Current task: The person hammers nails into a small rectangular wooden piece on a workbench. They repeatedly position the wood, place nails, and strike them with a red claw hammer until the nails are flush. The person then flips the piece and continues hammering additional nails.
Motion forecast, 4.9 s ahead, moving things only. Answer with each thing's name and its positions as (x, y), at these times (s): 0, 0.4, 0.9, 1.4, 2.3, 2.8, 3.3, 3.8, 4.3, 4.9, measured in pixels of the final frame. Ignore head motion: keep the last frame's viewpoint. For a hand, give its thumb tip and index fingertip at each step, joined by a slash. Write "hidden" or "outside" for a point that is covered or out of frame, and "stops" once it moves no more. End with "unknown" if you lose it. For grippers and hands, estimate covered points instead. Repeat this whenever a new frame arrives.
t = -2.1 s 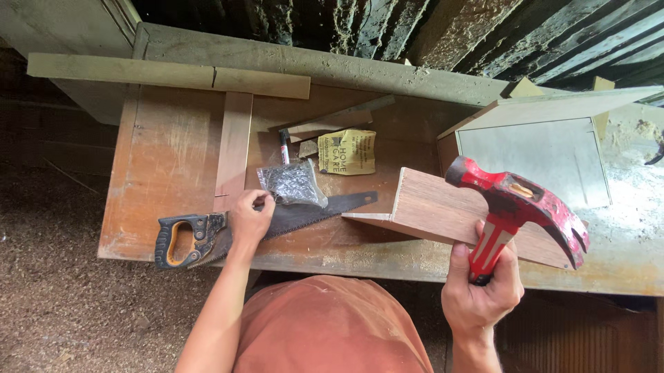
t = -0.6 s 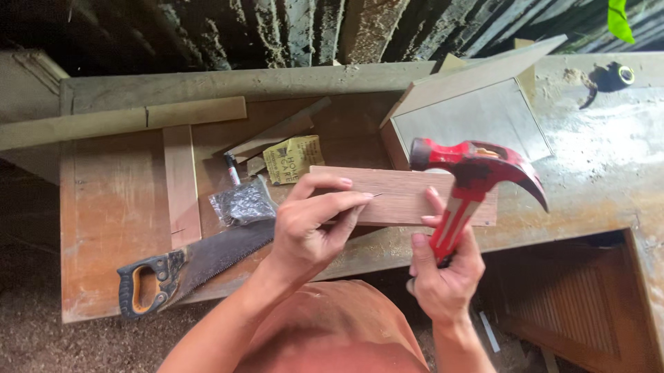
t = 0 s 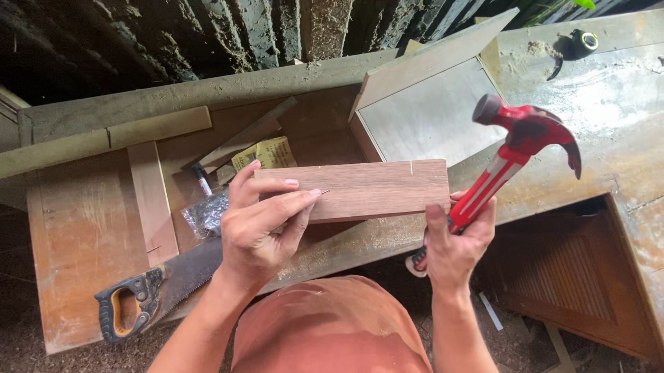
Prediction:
red claw hammer: (500, 170) (504, 167) (513, 165) (499, 162) (501, 161) (511, 161) (550, 182) (514, 237) (536, 252) (519, 227)
small steel nail: (324, 192) (349, 177) (383, 158) (371, 161) (371, 158) (370, 157) (367, 152) (367, 162) stops
left hand: (311, 203)/(315, 196) (321, 205)/(334, 192) (355, 167)/(378, 156) (364, 181)/(370, 171) (391, 238)/(366, 168) (379, 227)/(369, 163) stops
right hand: (432, 204)/(455, 198) (426, 196)/(458, 195) (424, 202)/(458, 195) (431, 203)/(452, 196) (451, 197)/(458, 196) (444, 197)/(460, 194) (513, 216)/(503, 218) (507, 266)/(517, 257) (525, 274)/(535, 263) (495, 255)/(498, 245)

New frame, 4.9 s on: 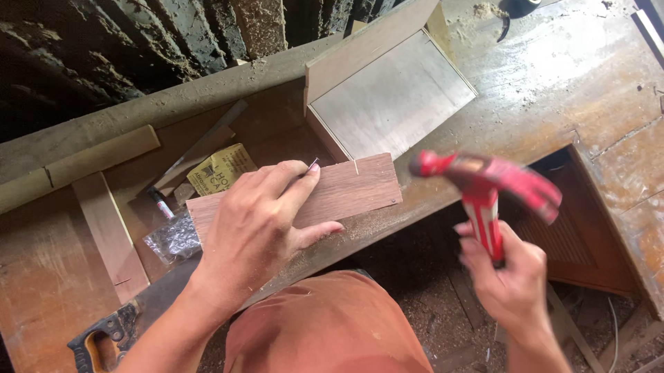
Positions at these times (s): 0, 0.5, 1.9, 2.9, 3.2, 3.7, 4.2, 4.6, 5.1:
red claw hammer: (481, 205) (430, 159) (222, 231) (298, 222) (405, 183) (449, 163) (444, 149) stops
small rectangular wooden piece: (301, 199) (302, 195) (173, 262) (181, 236) (258, 206) (313, 194) (314, 195) stops
small steel nail: (313, 164) (314, 157) hidden hidden (254, 165) (323, 156) (325, 156) (331, 170) (328, 165)
left hand: (334, 231)/(311, 169) (336, 221)/(312, 165) (150, 265)/(137, 201) (189, 264)/(167, 197) (275, 240)/(255, 171) (336, 226)/(325, 162) (334, 214)/(328, 166) (323, 233)/(333, 178) (322, 236)/(328, 171)
right hand: (462, 237)/(464, 227) (396, 198)/(387, 186) (231, 297)/(228, 273) (276, 273)/(282, 255) (360, 218)/(363, 206) (414, 207)/(414, 189) (391, 193)/(406, 185) stops

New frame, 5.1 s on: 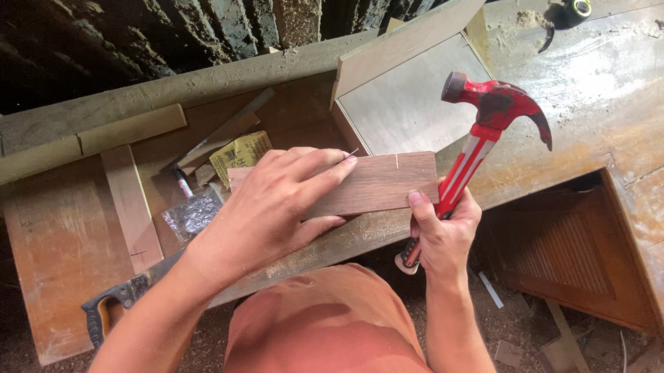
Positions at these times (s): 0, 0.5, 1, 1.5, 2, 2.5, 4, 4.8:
red claw hammer: (474, 151) (476, 151) (478, 150) (478, 150) (479, 149) (477, 151) (478, 149) (503, 198)
small steel nail: (352, 153) (353, 152) (358, 165) (349, 179) (347, 205) stops
left hand: (339, 225)/(352, 159) (339, 223)/(352, 159) (343, 215)/(356, 170) (334, 193)/(345, 178) (342, 212)/(342, 197) (339, 214)/(336, 198) stops
right hand: (413, 192)/(428, 186) (415, 192)/(429, 185) (415, 192)/(428, 186) (416, 191)/(429, 185) (415, 192)/(429, 187) (414, 192)/(427, 187) (415, 191)/(428, 186) (499, 224)/(508, 206)

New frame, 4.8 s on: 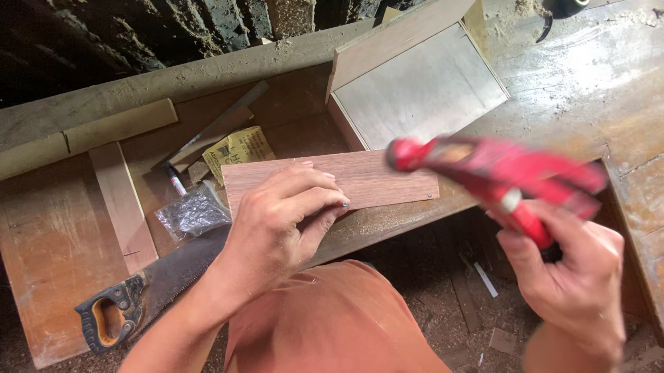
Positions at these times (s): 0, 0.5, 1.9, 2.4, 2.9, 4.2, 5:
red claw hammer: (505, 197) (436, 228) (493, 230) (445, 233) (491, 190) (463, 134) (491, 146)
small steel nail: (344, 204) hidden (346, 208) (345, 209) (345, 210) (348, 213) (351, 216)
left hand: (339, 215)/(337, 201) (340, 219)/(342, 199) (336, 220)/(338, 201) (333, 219)/(335, 200) (339, 219)/(335, 206) (339, 226)/(337, 213) (300, 230)/(239, 147)
right hand: (502, 224)/(511, 205) (476, 253)/(484, 226) (480, 248)/(483, 233) (456, 255)/(470, 245) (506, 224)/(513, 194) (426, 187)/(443, 185) (428, 191)/(444, 191)

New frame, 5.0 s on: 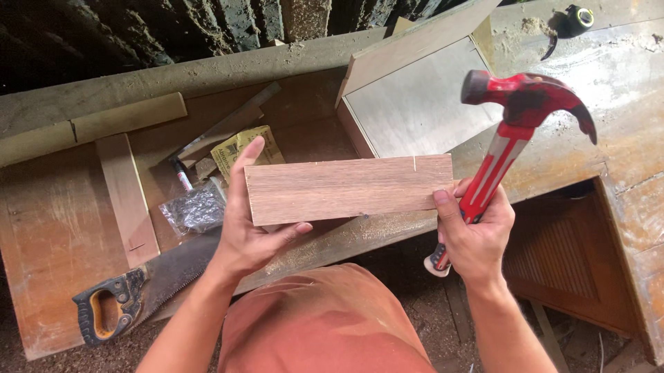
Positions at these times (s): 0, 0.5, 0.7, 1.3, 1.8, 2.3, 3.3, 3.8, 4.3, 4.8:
red claw hammer: (504, 151) (507, 147) (507, 148) (510, 147) (516, 150) (518, 148) (529, 150) (518, 142) (524, 146) (646, 284)
left hand: (311, 226)/(255, 140) (307, 217)/(282, 181) (313, 206)/(289, 191) (324, 216)/(286, 197) (324, 217)/(285, 196) (318, 204)/(284, 198) (319, 201)/(286, 197) (320, 203)/(285, 197) (320, 204)/(296, 199) (318, 199)/(294, 200)
right hand: (439, 194)/(455, 194) (440, 192)/(456, 192) (440, 193)/(456, 192) (440, 193)/(458, 191) (441, 194)/(460, 190) (443, 191)/(462, 188) (446, 190)/(468, 186) (443, 190)/(464, 185) (452, 189)/(462, 187) (565, 275)/(568, 255)

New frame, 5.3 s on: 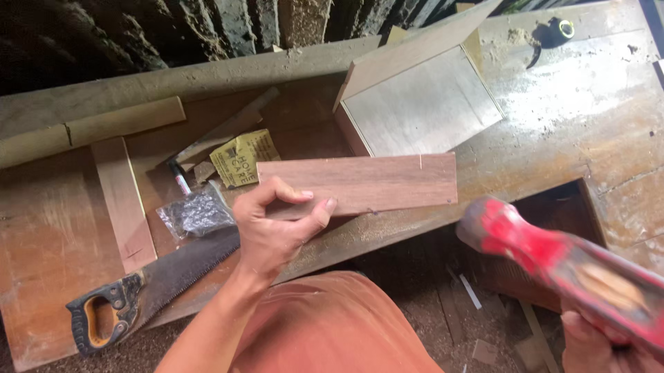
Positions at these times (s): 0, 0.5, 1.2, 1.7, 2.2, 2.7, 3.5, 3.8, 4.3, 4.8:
red claw hammer: (597, 295) (560, 267) (484, 303) (435, 255) (460, 219) (365, 194) (473, 189) (484, 184) (520, 167) (520, 159)
small rectangular wooden piece: (358, 184) (357, 187) (359, 189) (361, 190) (356, 197) (357, 197) (362, 198) (363, 200) (365, 188) (368, 191)
small steel nail: (373, 211) (373, 211) (373, 211) (373, 211) (373, 211) (344, 219) (408, 214) (409, 215) (441, 224) (455, 228)
left hand: (328, 201)/(304, 207) (325, 202)/(303, 208) (324, 203)/(306, 208) (326, 203)/(309, 210) (325, 208)/(307, 214) (326, 208)/(308, 213) (332, 214)/(310, 173) (330, 214)/(308, 178) (330, 223)/(369, 200) (350, 230)/(365, 206)
right hand: (546, 277)/(571, 252) (541, 284)/(556, 256) (484, 300)/(488, 256) (468, 293)/(476, 276) (442, 252)/(457, 242) (357, 227)/(366, 213) (412, 223)/(418, 222) (413, 225)/(419, 201) (443, 222)/(436, 211) (447, 227)/(447, 217)

